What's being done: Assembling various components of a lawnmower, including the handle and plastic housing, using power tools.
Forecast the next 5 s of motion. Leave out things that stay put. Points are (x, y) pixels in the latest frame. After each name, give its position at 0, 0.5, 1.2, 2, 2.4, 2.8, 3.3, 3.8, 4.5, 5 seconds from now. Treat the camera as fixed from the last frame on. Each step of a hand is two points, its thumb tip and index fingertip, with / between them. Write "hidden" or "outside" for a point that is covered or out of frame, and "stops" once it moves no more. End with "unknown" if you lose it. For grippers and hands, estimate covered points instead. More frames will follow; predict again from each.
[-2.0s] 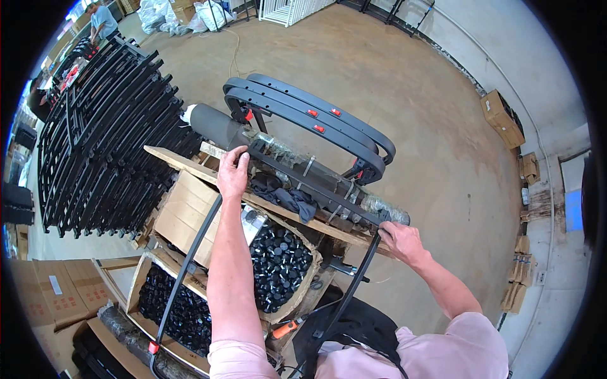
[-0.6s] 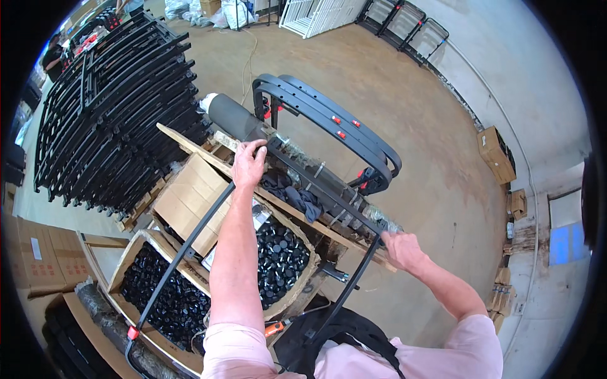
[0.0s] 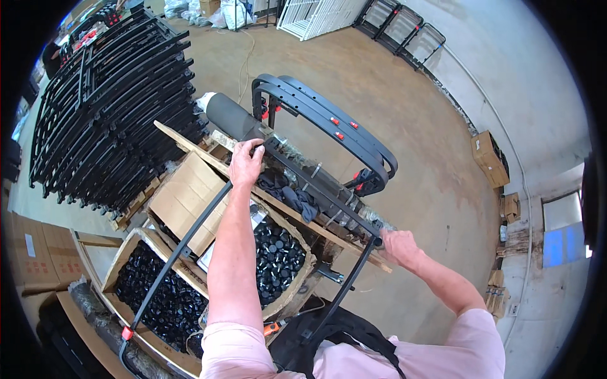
black tubular mower handle with red clips: (176, 252) (176, 252) (176, 252) (176, 252) (176, 252) (176, 252) (176, 252) (169, 268) (168, 275) (169, 273)
left hand: (262, 148)/(260, 142) (263, 147)/(258, 141) (255, 148)/(257, 140) (272, 152)/(245, 135) (272, 150)/(245, 138) (222, 146)/(206, 137) (178, 156)/(167, 157) (255, 357)/(252, 356) (272, 357)/(275, 364) (272, 352)/(274, 355)
right hand: (388, 249)/(389, 244) (391, 248)/(392, 247) (386, 248)/(388, 245) (377, 258)/(390, 249) (374, 242)/(383, 244) (375, 235)/(382, 251) (372, 233)/(381, 245) (366, 229)/(370, 228) (264, 138)/(265, 136) (263, 134)/(260, 128)

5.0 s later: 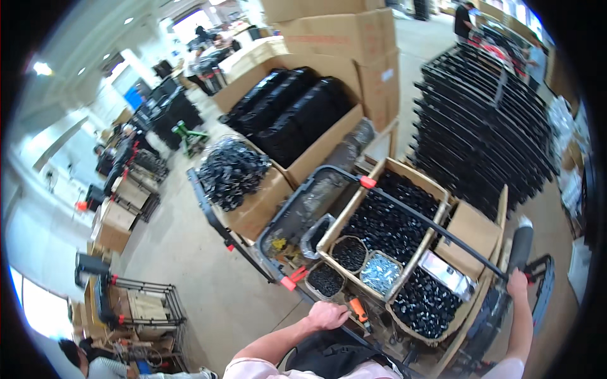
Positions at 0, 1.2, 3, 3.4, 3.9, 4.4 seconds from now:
black tubular mower handle with red clips: (436, 227) (450, 228) stops
black power cord with plug: hidden (216, 157) (142, 114) (156, 142) (263, 243) (324, 317)
left hand: (350, 313)/(341, 315) (214, 156)/(215, 160) (136, 102)/(141, 100) (148, 149)/(161, 155) (253, 243)/(258, 257) (305, 316)/(299, 331)
right hand: (513, 279)/(517, 274) (384, 304)/(392, 303) (312, 262)/(320, 259) (272, 228)/(276, 224) (290, 217)/(281, 218) (439, 246)/(421, 250)

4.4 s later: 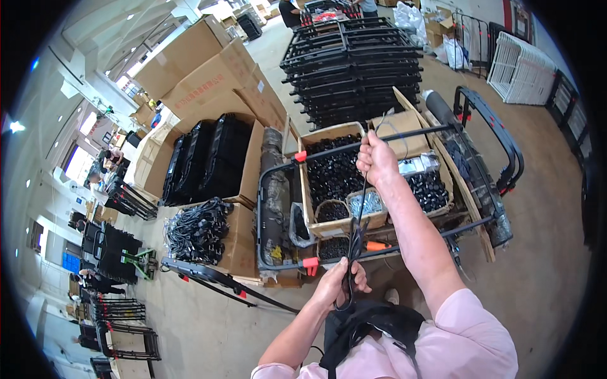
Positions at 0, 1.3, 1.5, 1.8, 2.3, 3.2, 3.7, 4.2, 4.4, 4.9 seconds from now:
black power cord with plug: (355, 242) (325, 300) (320, 304) (315, 298) (302, 295) (296, 310) (310, 301) (300, 295) (301, 294) (302, 290)
left hand: (342, 257)/(351, 273) (286, 286)/(292, 276) (289, 296)/(282, 284) (280, 291)/(277, 281) (287, 283)/(283, 271) (270, 291)/(284, 289) (296, 281)/(303, 283) (290, 274)/(296, 278) stops
right hand: (370, 130)/(363, 141) (336, 309)/(338, 309) (329, 311)/(334, 309) (322, 305)/(329, 304) (304, 303)/(309, 305) (301, 313)/(311, 325) (311, 306)/(314, 315) (301, 298)/(303, 307) (301, 298)/(302, 306) (304, 294)/(304, 303)

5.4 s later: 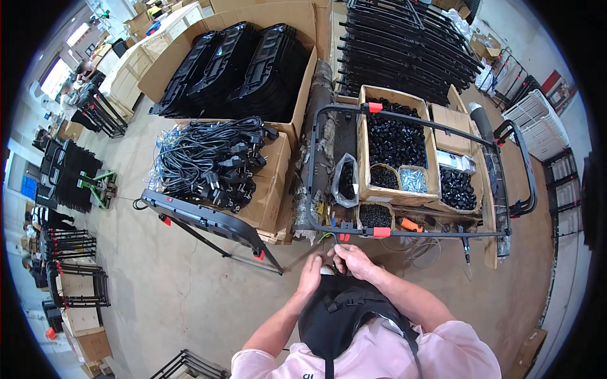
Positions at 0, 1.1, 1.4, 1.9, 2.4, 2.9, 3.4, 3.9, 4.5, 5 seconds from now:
black power cord with plug: (339, 252) (333, 245) (332, 236) (326, 234) (328, 227) (332, 235) (331, 237) (331, 228) stops
left hand: (319, 258)/(323, 255) (332, 269)/(336, 265) (330, 250)/(331, 248) (331, 247)/(328, 253) (336, 248)/(337, 249) (328, 246)/(323, 241) (320, 258)/(326, 262) (340, 247)/(342, 244) (332, 239)/(337, 243) (332, 239)/(337, 241)
right hand: (336, 246)/(330, 256) (341, 196)/(338, 206) (346, 169)/(339, 178) (324, 201)/(331, 208) (321, 189)/(324, 195) (331, 184)/(330, 190) (333, 174)/(331, 181) (322, 184)/(324, 192) (316, 194)/(318, 197) (317, 192)/(320, 195)

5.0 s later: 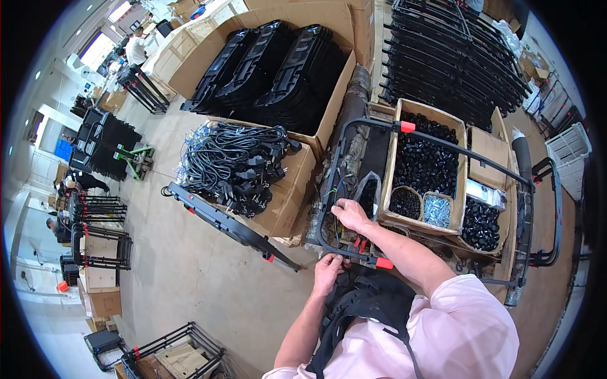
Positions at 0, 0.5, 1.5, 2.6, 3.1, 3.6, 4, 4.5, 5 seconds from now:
black power cord with plug: (340, 243) (341, 250) (341, 250) (338, 270) (336, 272) (330, 263) stops
small black cord clip: hidden hidden (364, 183) (340, 257) (339, 259) (331, 258) stops
left hand: (340, 256)/(344, 259) (341, 258)/(346, 261) (342, 256)/(346, 260) (339, 252)/(338, 255) (337, 253)/(340, 261) (335, 263)/(337, 266) stops
right hand: (333, 207)/(337, 210) (368, 190)/(370, 192) (367, 186)/(366, 183) (344, 254)/(342, 255) (341, 255)/(337, 254) (338, 260)/(333, 254) (341, 259)/(335, 257) (340, 261)/(337, 255) (338, 263)/(332, 261)

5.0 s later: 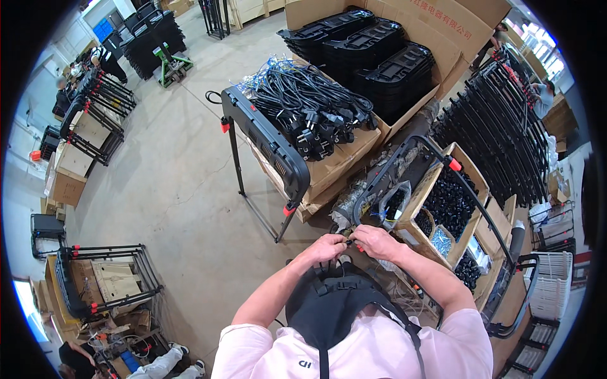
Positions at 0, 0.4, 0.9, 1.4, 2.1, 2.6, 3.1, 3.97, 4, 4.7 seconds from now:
black power cord with plug: (346, 243) (345, 242) (346, 243) (342, 246) (339, 255) (337, 255) (332, 255) (346, 243) stops
red-handled pliers: hidden hidden hidden (361, 245) (350, 273) (347, 262) (345, 258) (348, 255) stops
left hand: (346, 246)/(346, 250) (346, 246)/(344, 252) (343, 247)/(344, 253) (342, 246)/(342, 250) (347, 244)/(349, 250) (347, 241)/(347, 247) (343, 239)/(344, 241) (373, 223)/(361, 219) stops
right hand: (357, 245)/(354, 239) (355, 245)/(353, 240) (351, 247)/(353, 243) (348, 258)/(360, 248) (344, 275)/(347, 273) (350, 275)/(359, 259) (343, 277)/(358, 253) (339, 269)/(362, 248) (339, 269)/(361, 247) (332, 260)/(357, 246)

